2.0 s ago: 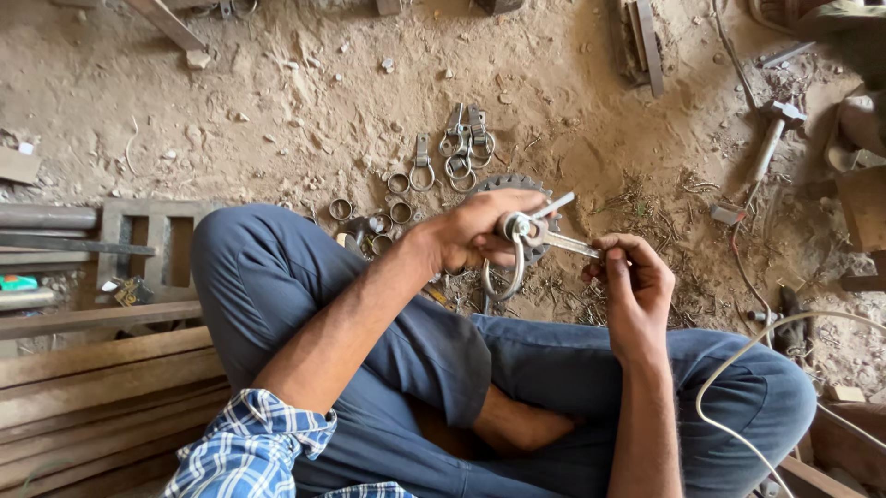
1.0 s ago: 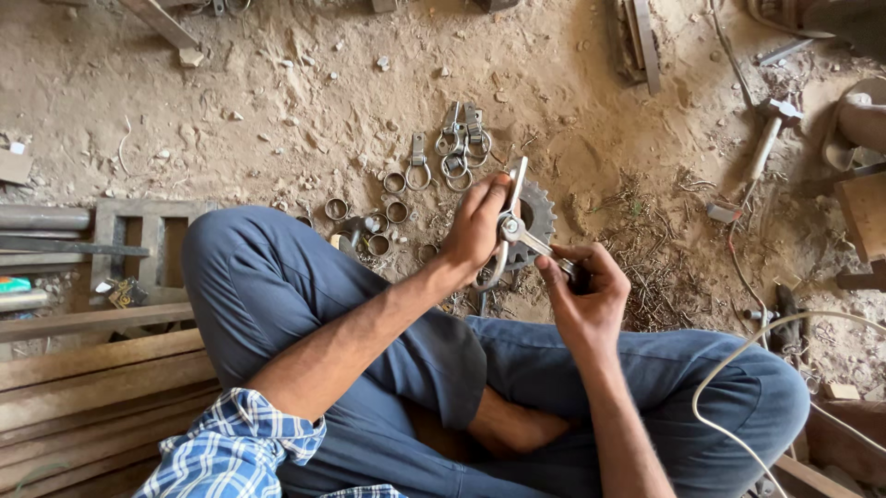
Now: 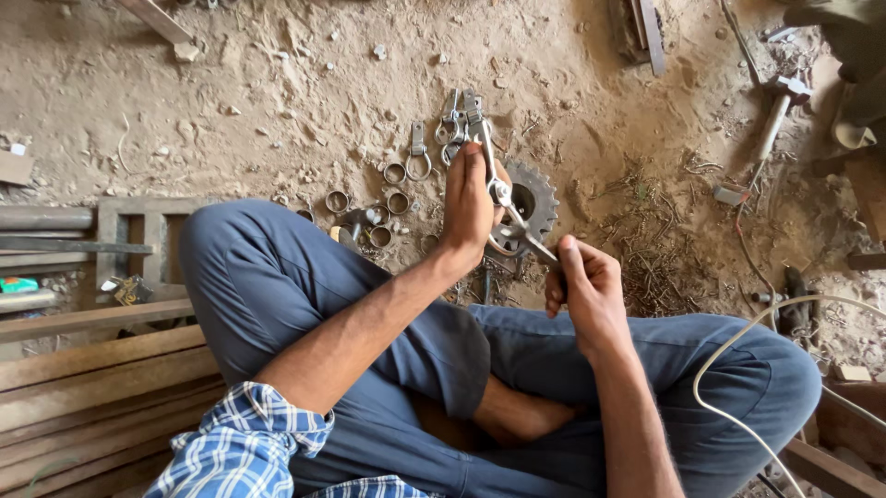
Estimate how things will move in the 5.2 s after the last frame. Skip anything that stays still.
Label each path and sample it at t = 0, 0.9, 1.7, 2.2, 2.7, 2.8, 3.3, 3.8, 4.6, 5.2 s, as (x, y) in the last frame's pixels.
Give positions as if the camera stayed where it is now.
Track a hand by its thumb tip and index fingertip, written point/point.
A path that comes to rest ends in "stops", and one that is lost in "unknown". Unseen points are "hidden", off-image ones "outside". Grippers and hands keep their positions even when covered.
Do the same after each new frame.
metal ring clamp with bolted flat tab: (496, 190) (491, 211) (495, 211) (515, 234) (521, 237) (522, 247) (522, 234) (489, 217) (499, 168) (537, 162)
small steel wrench: (536, 245) (539, 247) (546, 242) (549, 252) (577, 261) (571, 265) (553, 249) (523, 242) (559, 207) (543, 224)
left hand: (473, 150)/(499, 177) (465, 162)/(490, 186) (480, 159)/(499, 190) (514, 194)/(525, 218) (545, 196)/(543, 229) (547, 207)/(544, 238) (527, 187)/(537, 220) (479, 176)/(494, 191) (506, 163)/(494, 148) (555, 176)/(546, 166)
right hand: (568, 241)/(550, 268) (545, 248)/(533, 267) (552, 249)/(546, 252) (557, 265)/(549, 252) (595, 267)/(583, 257) (589, 272)/(579, 263) (569, 258)/(554, 251) (535, 247)/(518, 252) (565, 250)/(561, 210) (545, 248)/(579, 201)

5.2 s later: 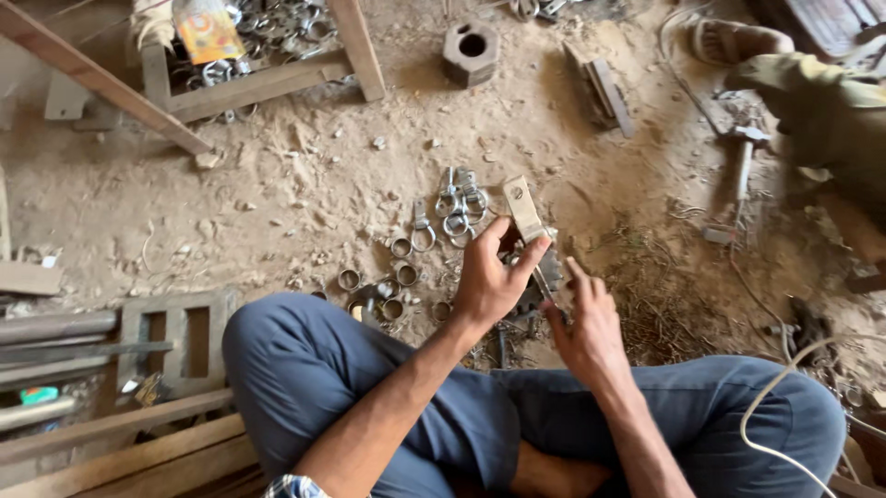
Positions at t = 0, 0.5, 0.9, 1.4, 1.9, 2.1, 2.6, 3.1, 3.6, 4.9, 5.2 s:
metal ring clamp with bolted flat tab: (530, 228) (529, 240) (542, 260) (548, 268) (550, 271) (555, 272) (545, 284) (563, 283) (509, 251) (518, 323) (522, 318)
small steel wrench: (543, 285) (548, 296) (548, 296) hidden hidden hidden hidden hidden (539, 283) (581, 313) (580, 307)
left hand: (548, 240)/(539, 231) (544, 254)/(536, 232) (555, 278)/(544, 250) (539, 257)/(544, 268) (560, 276)/(545, 271) (562, 276)/(555, 276) (541, 268)/(538, 265) (553, 266)/(553, 262) (487, 227)/(494, 253) (526, 305)/(514, 327) (531, 293)/(531, 318)
right hand: (546, 304)/(571, 258) (569, 282)/(583, 249) (567, 283)/(585, 249) (557, 289)/(565, 279) (566, 301)/(575, 288) (567, 302)/(573, 296) (554, 309)/(558, 304) (572, 307)/(570, 304) (537, 315)/(548, 288) (566, 325)/(576, 309) (572, 320)/(584, 305)

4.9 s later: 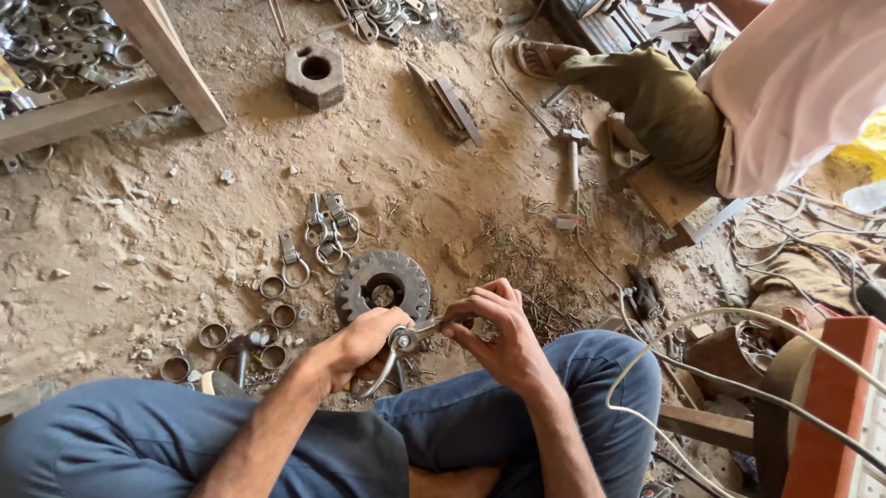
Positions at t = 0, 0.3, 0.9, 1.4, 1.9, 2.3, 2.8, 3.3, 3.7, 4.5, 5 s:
metal ring clamp with bolted flat tab: (399, 342) (405, 334) (392, 298) (406, 303) (410, 310) (396, 308) (389, 294) (415, 320) (413, 327) (400, 304) (390, 302)
small steel wrench: (446, 322) (444, 316) (430, 306) (439, 315) (441, 331) (433, 340) (449, 298) (452, 314) (448, 315) (432, 312) (416, 315)
left hand: (405, 321)/(395, 347) (410, 307)/(414, 332) (365, 274)/(390, 286) (388, 274)/(405, 299) (390, 266)/(412, 293) (377, 279)/(388, 293) (369, 263)/(381, 289) (410, 283)/(416, 324) (417, 299)/(404, 336) (382, 277)/(404, 307) (355, 272)/(391, 299)
right hand: (440, 335)/(446, 317) (444, 329)/(451, 312) (423, 315)/(441, 299) (445, 326)/(443, 323) (455, 329)/(430, 348) (437, 330)/(444, 364) (453, 307)/(449, 300) (451, 321)/(463, 305) (451, 324)/(462, 308) (419, 313)/(445, 312) (406, 316)/(431, 320)

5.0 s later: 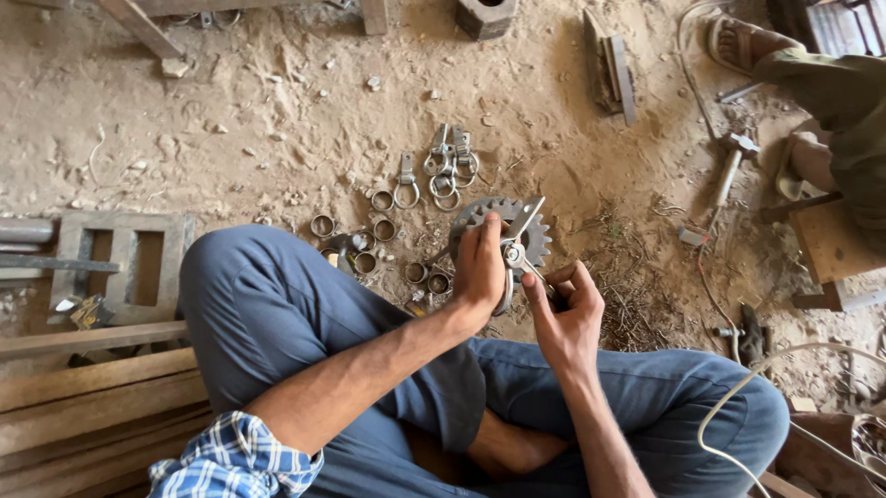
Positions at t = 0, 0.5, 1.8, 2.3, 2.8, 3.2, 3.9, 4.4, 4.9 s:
metal ring clamp with bolted flat tab: (512, 255) (536, 243) (505, 205) (512, 223) (479, 193) (515, 206) (513, 201) (508, 199) (508, 191)
small steel wrench: (537, 275) (573, 269) (580, 258) stops
left hand: (489, 215)/(513, 252) (539, 220)/(537, 241) (540, 217)/(502, 182) (536, 226)/(516, 207) (497, 195)/(490, 198) (517, 220)/(515, 186) (516, 214)/(512, 179) (511, 213)/(506, 178) (523, 214)/(497, 189)
right hand: (529, 273)/(548, 286) (585, 259)/(577, 278) (597, 263)/(577, 281) (593, 263)/(573, 281) (590, 261)/(574, 284) (590, 264)/(570, 282) stops

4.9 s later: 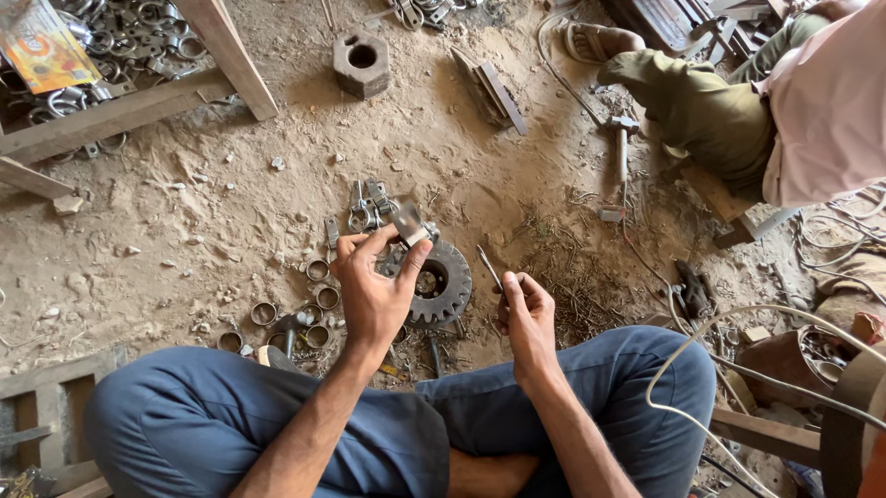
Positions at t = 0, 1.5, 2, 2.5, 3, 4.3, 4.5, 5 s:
metal ring clamp with bolted flat tab: (413, 234) (436, 238) (449, 255) (455, 258) (440, 247) (463, 268) (472, 272) (473, 274)
small steel wrench: (496, 275) (483, 274) (484, 268) (489, 269) (485, 272) (478, 297) (479, 302) (478, 315)
left hand: (430, 251)/(403, 234) (437, 254)/(441, 242) (440, 267)/(450, 243) (448, 268)/(456, 247) (425, 243)/(438, 264) (475, 283)/(458, 266) (482, 289)/(462, 279) (471, 288)/(458, 273)
right hand: (508, 275)/(497, 296) (489, 283)/(491, 290) (497, 278)/(491, 291) (501, 279)/(493, 290) (488, 287)/(488, 282) (480, 305)/(472, 331) (483, 310)/(478, 337) (488, 306)/(476, 338)

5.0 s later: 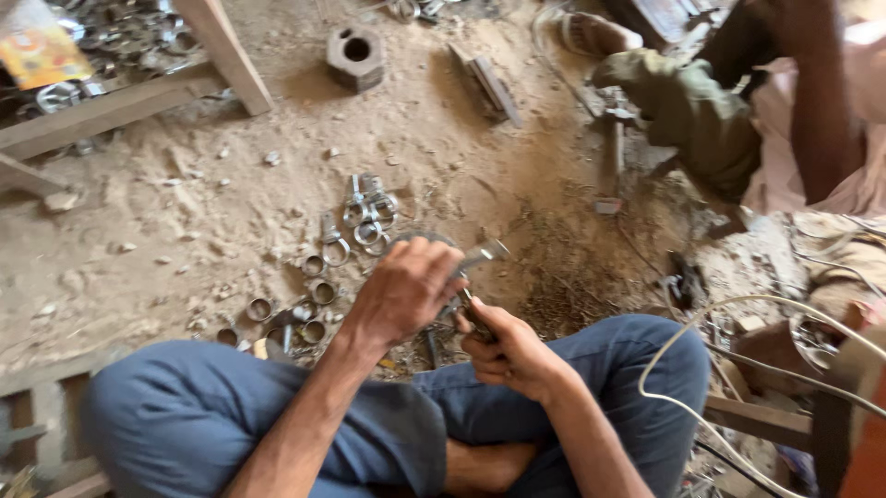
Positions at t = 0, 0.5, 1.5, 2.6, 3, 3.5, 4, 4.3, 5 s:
metal ring clamp with bolted flat tab: (467, 266) (440, 279) (444, 336) (454, 315) (432, 298) (437, 312) (428, 336) (450, 304) (431, 275)
small steel wrench: (472, 307) (502, 277) (485, 324) (494, 314) (471, 310) (479, 313) (469, 327) (483, 307) (466, 296)
left hand: (465, 279)/(452, 265) (435, 255)/(435, 285) (450, 308)/(437, 337) (445, 279)/(456, 314) (412, 263)/(441, 285) (434, 272)/(440, 313) (445, 292)/(432, 305) (441, 261)/(444, 290) (398, 243)/(429, 271)
right hand: (483, 298)/(471, 330) (495, 284)/(498, 274) (476, 341)/(486, 319) (474, 323)/(495, 308) (446, 314)/(473, 299) (457, 324)/(479, 303) (464, 340)/(479, 324) (472, 321)/(492, 303) (452, 304)/(464, 303)

